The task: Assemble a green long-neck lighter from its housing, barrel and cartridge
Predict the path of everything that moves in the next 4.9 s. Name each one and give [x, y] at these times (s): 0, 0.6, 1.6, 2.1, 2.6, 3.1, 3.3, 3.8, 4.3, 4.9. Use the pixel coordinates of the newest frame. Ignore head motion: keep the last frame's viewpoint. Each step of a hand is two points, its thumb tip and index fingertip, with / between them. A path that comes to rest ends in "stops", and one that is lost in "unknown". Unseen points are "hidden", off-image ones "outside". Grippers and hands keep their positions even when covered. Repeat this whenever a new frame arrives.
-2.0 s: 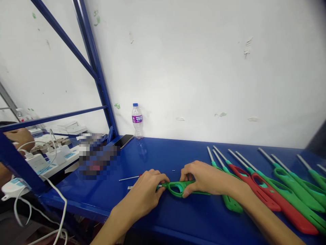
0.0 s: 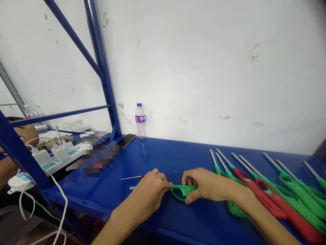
green long-neck lighter: [179, 192] [179, 193] [179, 175] [180, 179] [180, 179] [178, 181] [177, 180] [179, 183] [178, 179] [178, 182]
left hand: [166, 186]/[173, 192] [159, 186]/[165, 189] [163, 178]/[163, 174] [161, 178]/[162, 185] [161, 177]/[162, 185] [164, 179]/[161, 189] [163, 179]/[160, 189] [166, 182]/[164, 190] [168, 179]/[165, 186] [170, 183]/[166, 189]
right hand: [186, 206]/[185, 189] [186, 206]/[190, 192] [177, 172]/[188, 181] [175, 174]/[183, 185] [175, 174]/[186, 185] [174, 177]/[181, 186] [174, 176]/[180, 186] [174, 178]/[181, 187] [175, 191]/[179, 178] [178, 189]/[183, 184]

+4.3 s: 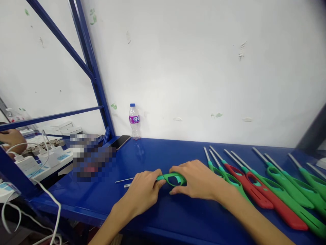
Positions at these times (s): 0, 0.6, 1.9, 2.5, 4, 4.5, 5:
green long-neck lighter: [173, 178] [173, 182] [172, 184] [172, 184] [173, 163] [171, 162] [168, 162]
left hand: [162, 180]/[160, 186] [165, 183]/[161, 189] [162, 185]/[160, 191] [162, 186]/[161, 191] [160, 169]/[160, 178] [159, 168]/[162, 171] [156, 167]/[159, 166]
right hand: [169, 191]/[173, 177] [172, 189]/[177, 183] [171, 188]/[179, 188] [171, 189]/[179, 187] [197, 140]/[186, 145] [202, 139]/[195, 140] [197, 141]/[191, 143]

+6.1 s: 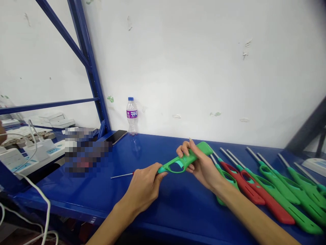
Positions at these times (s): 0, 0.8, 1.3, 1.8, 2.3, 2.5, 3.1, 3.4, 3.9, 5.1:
green long-neck lighter: [176, 165] [173, 167] [170, 166] [161, 154] [165, 159] [166, 159] [163, 172] [165, 167] [169, 170] [169, 164]
left hand: [164, 171]/[163, 176] [156, 169]/[155, 178] [152, 167]/[156, 171] [149, 160]/[152, 160] [150, 164]/[152, 168] [153, 166]/[155, 166] [152, 177]/[153, 176] [153, 178]/[151, 189] [157, 177]/[156, 184] [159, 171]/[161, 171]
right hand: [188, 140]/[188, 156] [181, 151]/[184, 175] [177, 154]/[182, 180] [190, 137]/[190, 161] [186, 138]/[195, 163] [186, 139]/[182, 155] [167, 176]/[176, 179] [169, 174]/[171, 165] [170, 176]/[177, 169] [172, 166]/[174, 160]

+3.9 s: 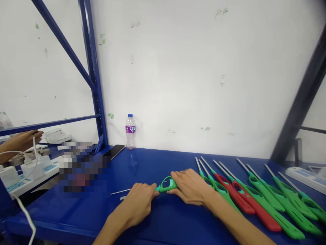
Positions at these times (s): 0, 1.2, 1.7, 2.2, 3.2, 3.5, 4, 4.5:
left hand: [155, 192]/[154, 200] [157, 185]/[159, 185] [160, 183]/[161, 192] [157, 181]/[163, 178] [155, 183]/[162, 180] [155, 185]/[159, 186] [159, 190]/[164, 183] [154, 190]/[159, 192]
right hand: [168, 190]/[174, 183] [170, 179]/[171, 174] [173, 177]/[173, 174] [162, 190]/[162, 175] [163, 192]/[168, 184] [163, 193]/[164, 183] [165, 189]/[170, 192] [164, 191]/[165, 191]

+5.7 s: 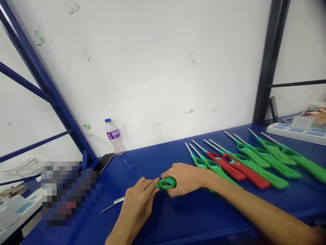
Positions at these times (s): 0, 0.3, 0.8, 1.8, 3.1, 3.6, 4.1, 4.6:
green long-neck lighter: [166, 184] [163, 185] [161, 187] [153, 169] [170, 153] [169, 151] [169, 152] [172, 150]
left hand: [155, 186]/[160, 179] [151, 187]/[158, 185] [149, 187]/[156, 185] [141, 177]/[144, 169] [141, 181]/[152, 179] [143, 181]/[153, 181] [144, 181]/[154, 183] [144, 183]/[155, 186]
right hand: [168, 194]/[171, 189] [166, 191]/[165, 185] [169, 188]/[163, 183] [164, 167]/[159, 165] [171, 165]/[158, 144] [170, 163]/[159, 147] [171, 164]/[159, 150] [173, 160]/[164, 150]

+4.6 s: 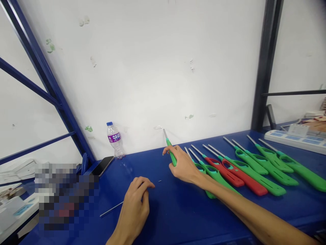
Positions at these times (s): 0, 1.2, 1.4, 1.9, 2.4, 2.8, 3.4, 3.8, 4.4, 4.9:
green long-neck lighter: [172, 154] [145, 170] [143, 170] [146, 172] [144, 178] [146, 182] [138, 179] [136, 185] [136, 193] [140, 197]
small silver screw: [160, 180] [160, 180] [160, 180] [160, 180] [160, 180] [160, 180] [160, 180] [161, 176] [163, 169] [171, 180]
left hand: [144, 187]/[154, 190] [144, 182]/[140, 163] [144, 182]/[142, 165] [146, 183]/[145, 170] [145, 182]/[147, 173] [145, 184]/[152, 176] [142, 180]/[142, 176] [143, 180]/[143, 177] [145, 183]/[146, 180] [152, 189]/[152, 185]
right hand: [172, 165]/[164, 155] [159, 177]/[148, 174] [163, 174]/[149, 169] [154, 182]/[156, 171] [154, 187]/[158, 177] [155, 190]/[158, 179] [162, 164]/[163, 173] [161, 180]/[163, 180] [163, 167]/[164, 169] [166, 169]/[167, 171]

